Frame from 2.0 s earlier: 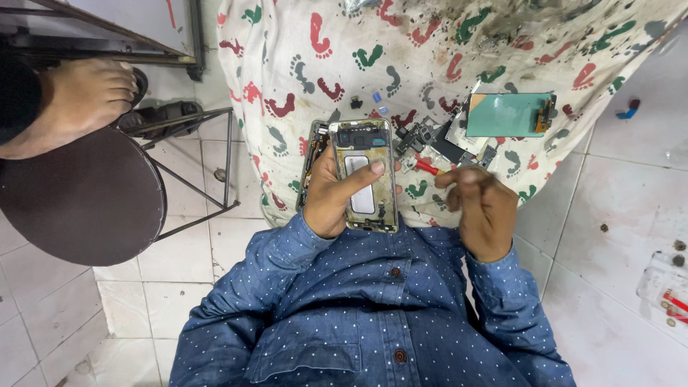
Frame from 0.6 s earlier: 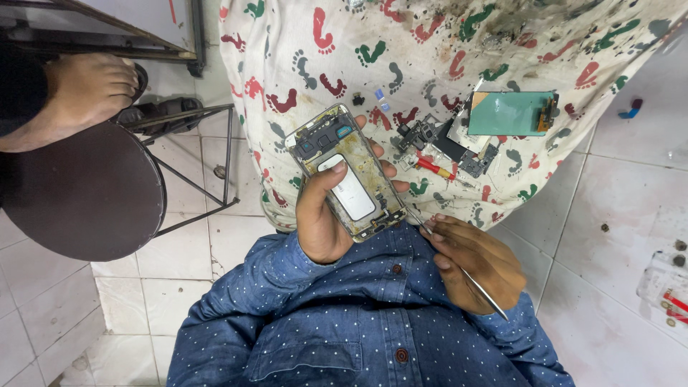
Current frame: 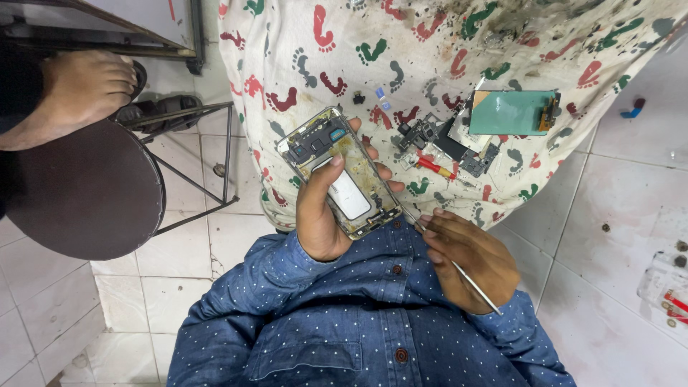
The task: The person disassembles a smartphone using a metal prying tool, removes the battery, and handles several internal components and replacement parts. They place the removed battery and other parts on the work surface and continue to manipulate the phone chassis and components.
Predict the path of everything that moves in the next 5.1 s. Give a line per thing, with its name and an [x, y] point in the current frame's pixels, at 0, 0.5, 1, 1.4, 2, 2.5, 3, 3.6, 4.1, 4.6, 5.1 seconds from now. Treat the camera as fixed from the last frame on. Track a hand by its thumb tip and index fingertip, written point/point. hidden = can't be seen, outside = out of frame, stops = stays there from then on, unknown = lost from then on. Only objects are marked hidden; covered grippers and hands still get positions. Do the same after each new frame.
silver phone rear housing frame: [340, 173] [335, 173] [416, 196] [406, 242] [404, 254] [405, 253] [407, 257] [413, 269] [423, 265] [430, 277] [416, 267]
phone chassis with battery: hidden hidden hidden [395, 259] [398, 265] [399, 265] [403, 267] [414, 269] [423, 271] [429, 282] [414, 276]
metal prying tool: [454, 264] [485, 247] [518, 178] [526, 242] [526, 320] [521, 310] [497, 351] [533, 303] [523, 237] [518, 242] [553, 294]
left hand: [335, 158]/[356, 120] [300, 160]/[336, 117] [310, 221]/[407, 178] [377, 223]/[452, 236] [383, 247]/[447, 234] [382, 249]/[440, 235] [386, 253]/[441, 241] [395, 262]/[429, 280] [401, 251]/[439, 282] [408, 266]/[448, 284] [397, 257]/[441, 268]
right hand: [433, 245]/[432, 234] [486, 247]/[485, 229] [497, 185]/[512, 187] [499, 254]/[518, 207] [466, 301]/[474, 283] [456, 289]/[461, 276] [436, 298]/[444, 289] [454, 288]/[460, 278] [470, 256]/[456, 251] [467, 267]/[455, 262] [480, 287]/[474, 277]

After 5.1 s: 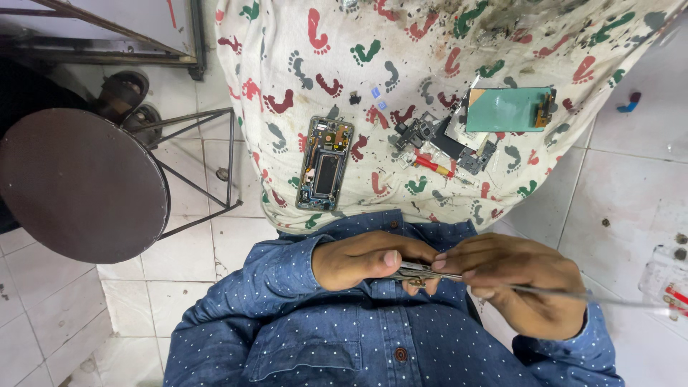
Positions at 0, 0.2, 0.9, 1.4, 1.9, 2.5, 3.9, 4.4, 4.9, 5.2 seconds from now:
silver phone rear housing frame: [412, 268] [410, 273] [416, 285] [409, 267] [400, 257] [403, 267] [389, 265] [387, 284] [385, 262] [375, 248]
phone chassis with battery: [410, 276] [408, 280] [412, 290] [405, 278] [395, 269] [399, 276] [385, 275] [384, 295] [374, 300] [375, 276]
metal prying tool: [548, 292] [536, 250] [517, 241] [546, 287] [489, 369] [535, 246] [553, 304] [526, 268] [511, 277] [509, 245]
left hand: [392, 258]/[437, 268] [395, 258]/[441, 280] [404, 265]/[442, 296] [391, 248]/[435, 277] [372, 252]/[430, 245] [379, 251]/[433, 268] [348, 253]/[422, 261] [348, 273]/[421, 281] [353, 244]/[421, 264] [337, 228]/[414, 239]
right hand: [476, 287]/[469, 277] [477, 271]/[472, 267] [471, 278]/[463, 275] [478, 284]/[470, 277] [442, 305]/[441, 288] [469, 273]/[452, 269] [468, 286]/[461, 278] [465, 296]/[459, 287] [455, 315]/[463, 310] [469, 266]/[456, 264]

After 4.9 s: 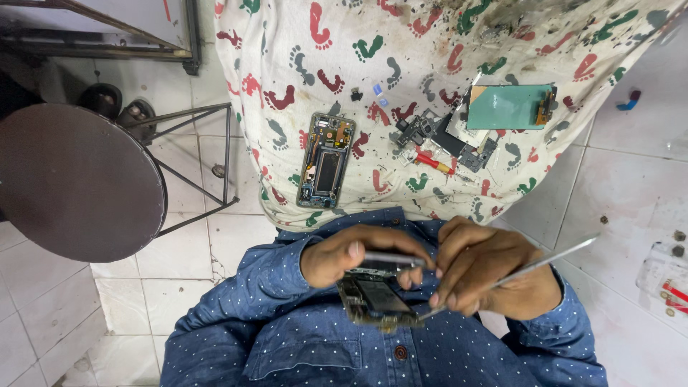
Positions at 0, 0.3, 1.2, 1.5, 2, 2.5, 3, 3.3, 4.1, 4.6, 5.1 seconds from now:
silver phone rear housing frame: [387, 261] [376, 246] [367, 166] [348, 176] [334, 166] [333, 163] [321, 161] stops
phone chassis with battery: [376, 299] [377, 275] [421, 167] [432, 166] [438, 167] [422, 173] [434, 157] [432, 155] [424, 166] [386, 205] [397, 214]
metal prying tool: [514, 275] [511, 244] hidden hidden hidden hidden hidden hidden hidden [416, 181] [416, 181]
blue L-shaped motherboard: hidden hidden [435, 164] [438, 188] [445, 189] [437, 193] [442, 181] [439, 181] [434, 189] [375, 183] hidden
left hand: [355, 243]/[423, 262] [339, 226]/[415, 238] [411, 182]/[374, 129] [358, 154]/[359, 128] [338, 144]/[332, 116] [336, 144]/[329, 121] [404, 218]/[401, 204] [401, 213]/[402, 200] [398, 213]/[393, 190] [387, 187]/[387, 162] [413, 193]/[420, 167]
right hand: [458, 314]/[465, 309] [473, 265]/[459, 263] [420, 208]/[415, 179] [447, 198]/[440, 167] [453, 201]/[445, 168] [444, 207]/[430, 172] [432, 203]/[433, 169] [422, 205]/[427, 170] [421, 212]/[422, 182] [415, 209]/[433, 186] [419, 215]/[419, 198]

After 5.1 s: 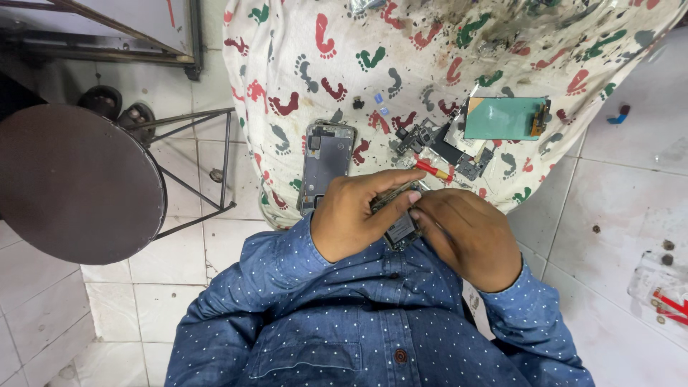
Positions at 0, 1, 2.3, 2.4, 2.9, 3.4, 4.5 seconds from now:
phone chassis with battery: [398, 218] [401, 221] [370, 206] [379, 203] [404, 187] [444, 204] [404, 198]
blue L-shaped motherboard: hidden hidden hidden hidden [424, 186] [453, 193] [418, 177]
left hand: [414, 197]/[420, 172] [410, 196]/[429, 174] [351, 137]/[369, 182] [358, 130]/[376, 167] [346, 127]/[388, 131] [368, 124]/[437, 155] [388, 175]/[422, 204]
right hand: [419, 219]/[419, 203] [420, 226]/[425, 201] [370, 249]/[390, 212] [381, 230]/[394, 195] [427, 215]/[443, 174] [470, 201]/[483, 171] [419, 196]/[421, 184]

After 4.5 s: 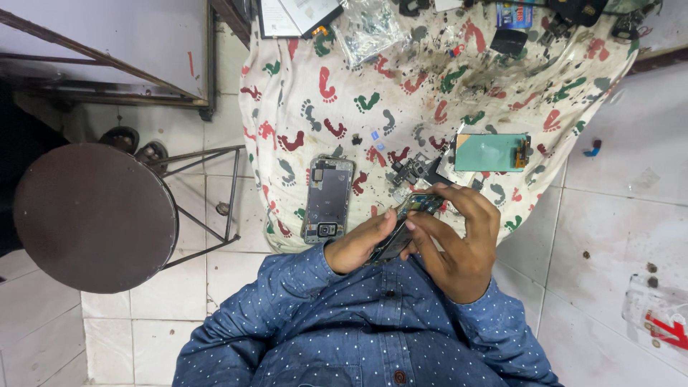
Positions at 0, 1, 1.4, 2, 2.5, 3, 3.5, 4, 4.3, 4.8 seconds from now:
phone chassis with battery: [402, 229] [398, 242] [387, 269] [393, 269] [390, 264] [389, 261] [389, 260] [391, 259] [391, 255] [386, 260]
blue L-shaped motherboard: [414, 210] [401, 217] [389, 248] [395, 247] [393, 240] [392, 236] stops
left hand: [388, 209]/[420, 236] [373, 210]/[417, 217] [377, 221]/[412, 214] [385, 225]/[421, 236] [379, 218]/[424, 239] [374, 212]/[421, 239] [375, 210]/[420, 242] [379, 209]/[420, 241] [385, 212]/[416, 223] [375, 212]/[414, 228]
right hand: [416, 227]/[417, 215] [413, 236]/[431, 206] [392, 268]/[398, 241] [390, 284]/[407, 252] [412, 261]/[418, 230] [415, 252]/[421, 220] [421, 255]/[424, 231] [424, 245]/[425, 229] [401, 268]/[408, 247] [393, 269]/[391, 256]

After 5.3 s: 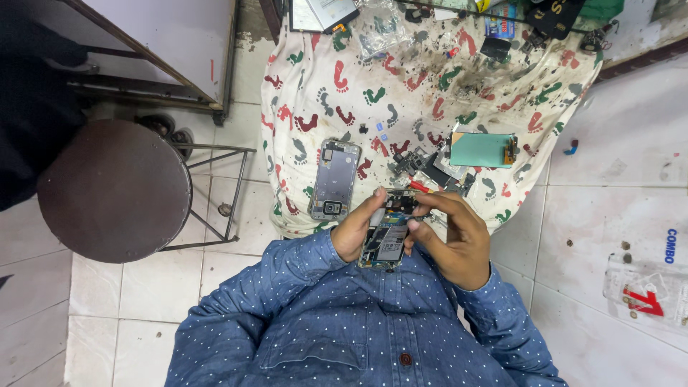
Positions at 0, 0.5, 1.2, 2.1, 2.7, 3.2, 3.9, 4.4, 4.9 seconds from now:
phone chassis with battery: [387, 230] [394, 230] [411, 225] [414, 216] [404, 216] [338, 174] stops
blue L-shaped motherboard: [394, 217] [418, 212] [430, 199] [422, 219] [417, 231] [451, 206] [445, 202] [436, 192] [419, 202]
left hand: [378, 189]/[417, 207] [389, 212]/[395, 201] [383, 247]/[402, 195] [379, 243]/[396, 195] [382, 236]/[393, 194] [333, 203]/[322, 165] [326, 199]/[319, 164] [322, 202]/[315, 170] [387, 209]/[392, 183]
right hand: [413, 226]/[419, 197] [411, 221]/[417, 201] [426, 203]/[428, 182] [414, 270]/[415, 255] [425, 268]/[426, 260] [448, 204]/[460, 195] [439, 201]/[448, 190] [450, 193]/[453, 179] [442, 208]/[439, 179]

